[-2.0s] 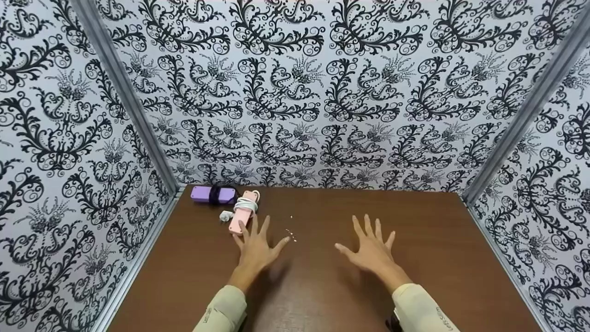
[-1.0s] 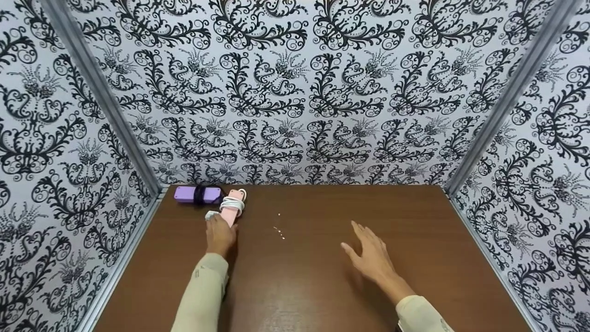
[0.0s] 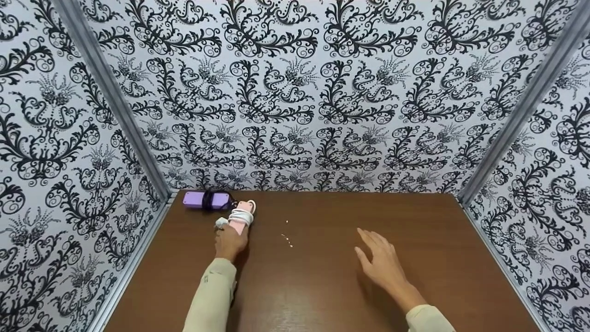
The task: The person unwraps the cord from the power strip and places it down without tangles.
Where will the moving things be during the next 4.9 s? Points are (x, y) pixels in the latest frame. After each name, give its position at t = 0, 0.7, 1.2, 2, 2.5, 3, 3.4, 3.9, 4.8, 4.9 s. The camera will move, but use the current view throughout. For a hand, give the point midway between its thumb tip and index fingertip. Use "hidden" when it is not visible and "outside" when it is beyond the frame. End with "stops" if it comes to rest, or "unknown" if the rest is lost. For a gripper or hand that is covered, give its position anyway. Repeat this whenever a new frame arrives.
pink power strip with white cord: (241, 219) (273, 218) (291, 231) (298, 238) (301, 242) (304, 249) (305, 250) (278, 239) (265, 235) (266, 236)
left hand: (237, 232) (269, 234) (289, 249) (295, 254) (299, 255) (303, 261) (303, 261) (279, 254) (267, 249) (267, 250)
right hand: (359, 242) (339, 245) (309, 257) (312, 262) (318, 243) (319, 232) (330, 224) (347, 246) (363, 261) (364, 261)

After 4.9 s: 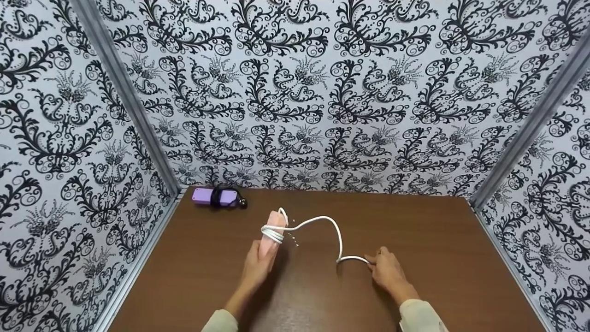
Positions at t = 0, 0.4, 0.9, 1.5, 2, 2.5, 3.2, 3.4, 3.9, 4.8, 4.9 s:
pink power strip with white cord: (272, 235) (273, 236) (272, 238) (276, 241) (279, 239) (280, 236) (291, 238) (293, 240) (296, 246) (283, 238) (284, 237)
left hand: (273, 249) (274, 250) (273, 251) (276, 255) (279, 253) (281, 250) (292, 251) (294, 254) (296, 260) (286, 253) (286, 252)
right hand: (370, 263) (370, 262) (368, 262) (368, 264) (362, 244) (338, 219) (318, 240) (319, 237) (329, 229) (361, 255) (360, 257)

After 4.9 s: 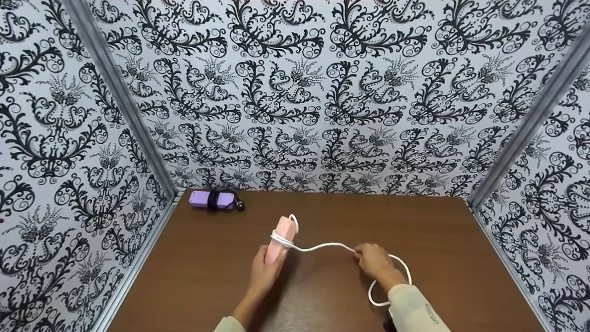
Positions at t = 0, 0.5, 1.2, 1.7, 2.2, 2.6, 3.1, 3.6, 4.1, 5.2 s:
pink power strip with white cord: (281, 240) (282, 242) (285, 244) (287, 242) (290, 236) (292, 238) (293, 243) (286, 244) (279, 242) (280, 244)
right hand: (358, 259) (358, 265) (359, 263) (353, 255) (309, 253) (306, 260) (309, 252) (325, 238) (347, 252) (351, 265)

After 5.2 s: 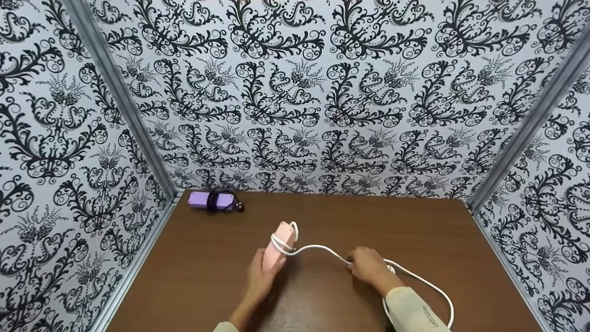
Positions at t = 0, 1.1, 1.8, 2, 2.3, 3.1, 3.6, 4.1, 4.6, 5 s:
pink power strip with white cord: (279, 245) (288, 240) (290, 243) (290, 244) (292, 247) (288, 247) (275, 241) (270, 241) (273, 241) (275, 241)
left hand: (281, 259) (289, 254) (291, 259) (292, 259) (293, 261) (290, 259) (277, 256) (272, 257) (276, 257) (277, 257)
right hand: (351, 266) (311, 257) (311, 262) (313, 258) (317, 250) (327, 237) (343, 250) (355, 258) (353, 255) (341, 244)

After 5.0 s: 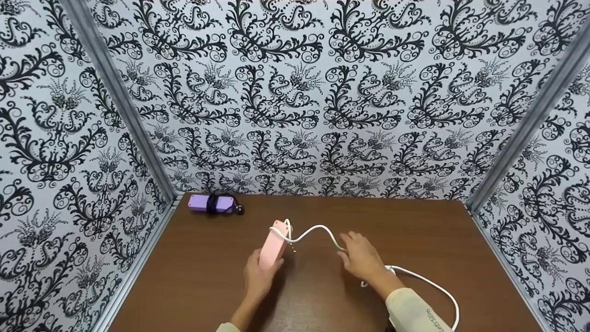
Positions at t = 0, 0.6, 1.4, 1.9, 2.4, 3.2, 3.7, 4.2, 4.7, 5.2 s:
pink power strip with white cord: (275, 243) (285, 245) (286, 251) (277, 248) (254, 245) (261, 249) stops
left hand: (277, 259) (287, 261) (288, 266) (276, 266) (249, 252) (263, 252) (279, 254) (374, 291) (381, 302) (336, 285)
right hand: (341, 246) (315, 245) (315, 246) (341, 230) (371, 221) (370, 209) (366, 215) (395, 241) (397, 262) (419, 261)

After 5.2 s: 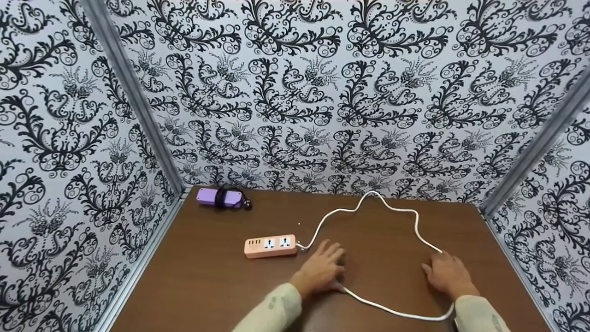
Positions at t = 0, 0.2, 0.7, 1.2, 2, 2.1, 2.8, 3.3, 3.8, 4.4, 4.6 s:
pink power strip with white cord: (270, 246) (270, 246) (251, 238) (236, 236) (238, 234) (240, 232) (247, 225) stops
left hand: (343, 286) (319, 278) (288, 257) (272, 249) (273, 248) (275, 245) (282, 234) (281, 233) (282, 235) (264, 238) (249, 231)

